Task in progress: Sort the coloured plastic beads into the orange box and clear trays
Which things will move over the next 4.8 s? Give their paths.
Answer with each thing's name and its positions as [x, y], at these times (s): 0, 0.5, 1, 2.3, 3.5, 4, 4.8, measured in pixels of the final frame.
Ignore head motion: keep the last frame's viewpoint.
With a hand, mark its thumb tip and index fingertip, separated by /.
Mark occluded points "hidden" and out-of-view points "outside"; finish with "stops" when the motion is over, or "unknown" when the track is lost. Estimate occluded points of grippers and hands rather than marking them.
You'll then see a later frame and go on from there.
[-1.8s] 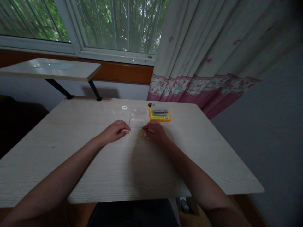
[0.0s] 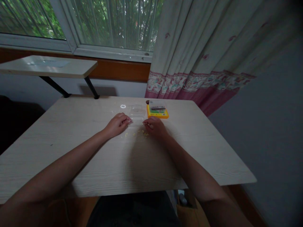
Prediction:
left hand: [130, 122]/[130, 123] [123, 136]/[121, 135] [130, 128]/[129, 129] [133, 134]/[135, 133] [135, 136]/[134, 136] [131, 126]/[130, 127] [130, 121]/[131, 121]
right hand: [145, 124]/[143, 124] [152, 132]/[147, 129] [150, 132]/[146, 132] [144, 133]/[139, 132] [145, 120]/[147, 120] [143, 121]/[143, 123] [143, 121]/[142, 123]

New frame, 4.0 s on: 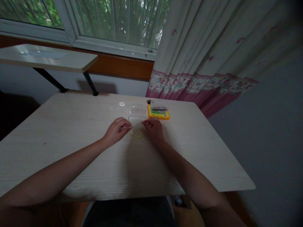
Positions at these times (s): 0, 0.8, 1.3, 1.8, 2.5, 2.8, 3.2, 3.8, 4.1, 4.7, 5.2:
left hand: [131, 127]/[130, 127] [130, 121]/[131, 121] [131, 129]/[132, 128] [132, 135]/[132, 133] [130, 128]/[130, 128] [129, 125]/[129, 124] [129, 124]/[130, 123] [130, 130]/[132, 129] [131, 132]/[132, 131] [132, 132]/[130, 132] [131, 133]/[129, 132]
right hand: [143, 122]/[144, 123] [143, 121]/[143, 124] [142, 126]/[141, 128] [141, 128]/[141, 131] [141, 133]/[140, 133] [140, 134]/[139, 133] [137, 133]/[136, 132] [137, 134]/[137, 133] [138, 133]/[137, 133] [141, 128]/[140, 129] [146, 122]/[145, 122]

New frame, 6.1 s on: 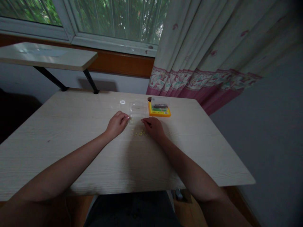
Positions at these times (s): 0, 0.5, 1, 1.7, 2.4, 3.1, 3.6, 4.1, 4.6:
left hand: [129, 117]/[129, 119] [118, 114]/[119, 115] [115, 125]/[115, 123] [135, 118]/[135, 119] [133, 132]/[134, 129] [133, 127]/[132, 126] [132, 120]/[133, 119] [135, 132]/[136, 131] [134, 132]/[134, 132]
right hand: [143, 121]/[141, 121] [145, 120]/[143, 120] [145, 120]/[144, 120] [146, 119]/[144, 119] [146, 120]/[144, 120] [145, 120]/[143, 120] [146, 119]/[144, 119] [146, 128]/[143, 127] [144, 128]/[143, 127]

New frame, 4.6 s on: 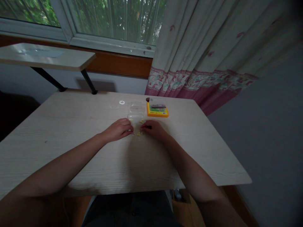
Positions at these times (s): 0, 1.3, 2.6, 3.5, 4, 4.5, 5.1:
left hand: [132, 132]/[132, 132] [131, 121]/[132, 121] [132, 119]/[132, 119] [134, 135]/[134, 132] [135, 134]/[135, 132] [134, 125]/[133, 124] [135, 128]/[137, 126]
right hand: [142, 128]/[141, 128] [143, 122]/[142, 123] [143, 122]/[142, 123] [142, 129]/[141, 129] [146, 118]/[143, 119] [142, 134]/[139, 132] [142, 123]/[142, 123]

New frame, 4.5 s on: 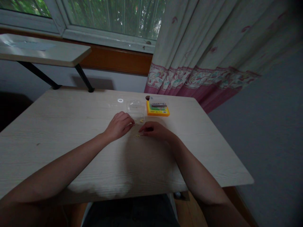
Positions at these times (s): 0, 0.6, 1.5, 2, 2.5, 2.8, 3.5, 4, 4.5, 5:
clear plastic case for yellow beads: [136, 118] [136, 118] [136, 116] [135, 116] [136, 115] [138, 120] [138, 121] [148, 109] [159, 99] [160, 100]
left hand: [133, 124]/[133, 124] [135, 128]/[136, 126] [128, 116]/[129, 111] [129, 117]/[124, 102] [129, 120]/[126, 104] [131, 127]/[134, 111] [132, 127]/[137, 119] [123, 113]/[127, 109] [127, 116]/[130, 115] [136, 110]/[136, 98]
right hand: [142, 135]/[139, 132] [142, 123]/[142, 123] [147, 137]/[145, 136] [145, 128]/[144, 128] [146, 115]/[147, 108] [148, 117]/[145, 110] [143, 126]/[140, 122] [155, 115]/[154, 106] [168, 101]/[167, 92] [172, 114]/[174, 107]

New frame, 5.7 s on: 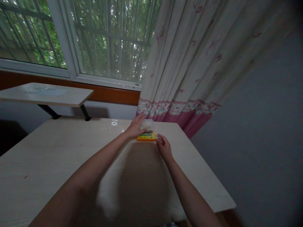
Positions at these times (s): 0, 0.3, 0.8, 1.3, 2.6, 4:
orange box with label: [146, 135] [146, 134] [163, 136] stops
clear plastic case for yellow beads: [148, 127] [146, 127] [163, 130] stops
small clear plastic case: [147, 124] [147, 123] [165, 125] stops
left hand: [146, 129]/[146, 117] [142, 138]/[137, 127] [157, 144]/[153, 132] [128, 145]/[129, 135] unknown
right hand: [159, 140]/[158, 135] [156, 142]/[159, 133] [169, 142]/[174, 135] [172, 140]/[178, 132] unknown

